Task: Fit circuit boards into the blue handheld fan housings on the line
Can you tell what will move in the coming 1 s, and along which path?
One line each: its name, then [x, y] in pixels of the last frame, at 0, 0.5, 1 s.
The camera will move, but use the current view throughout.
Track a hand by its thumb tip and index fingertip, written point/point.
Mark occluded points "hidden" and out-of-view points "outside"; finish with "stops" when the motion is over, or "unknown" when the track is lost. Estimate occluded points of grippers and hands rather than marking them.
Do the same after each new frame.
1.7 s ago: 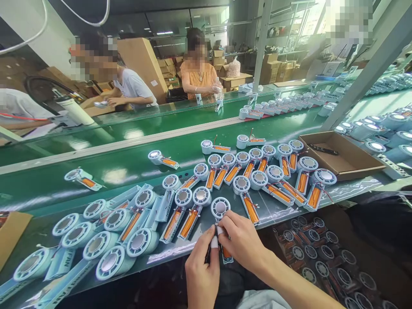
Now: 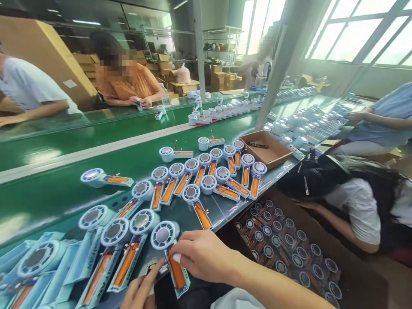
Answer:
right hand: [175, 258]/[170, 257] [156, 262]/[148, 251] [158, 264]/[155, 254]

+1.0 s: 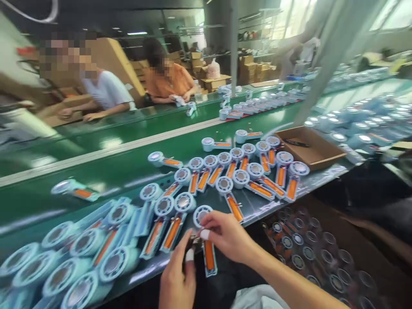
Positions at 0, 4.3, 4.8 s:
black circuit board: [192, 246] hidden [200, 261]
right hand: [198, 236]/[195, 228] [246, 220]/[245, 216] [250, 201]/[244, 201]

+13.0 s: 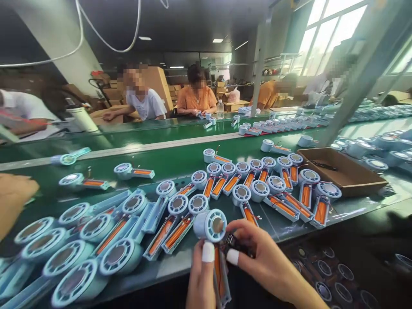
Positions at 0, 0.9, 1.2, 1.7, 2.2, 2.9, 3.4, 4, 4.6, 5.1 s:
blue fan housing with orange battery: [215, 249] [224, 248] [231, 255] [229, 255] [228, 253] [225, 247] [218, 240] [216, 234] [214, 224] [214, 224]
black circuit board: [241, 246] [234, 271] [233, 286] [243, 275] [248, 272] [240, 261] [225, 265] [219, 244] [204, 238] [204, 238]
left hand: [215, 243]/[214, 237] [219, 253]/[222, 245] [223, 252]/[229, 259] [217, 257]/[217, 245] [221, 248]/[223, 244] [215, 253]/[213, 243] [213, 243]/[215, 237] unknown
right hand: [228, 260]/[224, 237] [251, 274]/[245, 280] [242, 287]/[245, 303] [237, 256]/[247, 291] [248, 286]/[238, 259] [237, 270]/[229, 244] [235, 287]/[227, 239] [222, 266]/[220, 227] unknown

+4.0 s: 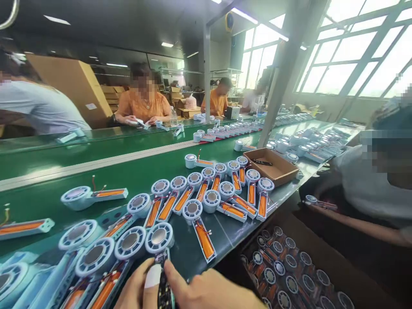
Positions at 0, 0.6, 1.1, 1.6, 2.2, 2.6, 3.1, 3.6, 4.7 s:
blue fan housing with orange battery: [159, 277] [154, 269] stops
black circuit board: [165, 290] [143, 293] stops
blue fan housing with orange battery: [199, 227] [199, 227] [199, 227] [196, 236] [193, 274] [189, 275] [193, 273] [194, 270] [194, 270]
black circuit board: [263, 162] hidden hidden [189, 281] [177, 286] [171, 293] [173, 288] [173, 289] [179, 285]

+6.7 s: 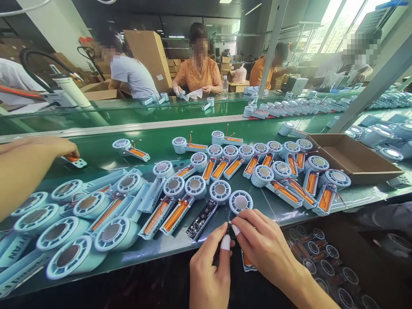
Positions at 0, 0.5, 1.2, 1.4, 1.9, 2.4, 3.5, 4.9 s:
blue fan housing with orange battery: [244, 227] [243, 224] [243, 232] [243, 232] [243, 232] [243, 231] [243, 231] [236, 234]
black circuit board: [228, 234] [228, 233] [225, 233] [225, 240] [225, 238] [229, 235] [235, 235] [267, 238]
left hand: [223, 241]/[228, 226] [226, 236]/[232, 225] [224, 243]/[239, 222] [222, 250]/[241, 228] [221, 244]/[221, 221] [224, 244]/[229, 226] [230, 243]/[238, 222] [234, 231]/[228, 221]
right hand: [240, 225]/[232, 228] [240, 224]/[230, 225] [260, 232]/[250, 229] [250, 224]/[247, 214] [239, 225]/[235, 219] [244, 228]/[234, 231] [242, 226]/[233, 228] [256, 239]/[255, 221]

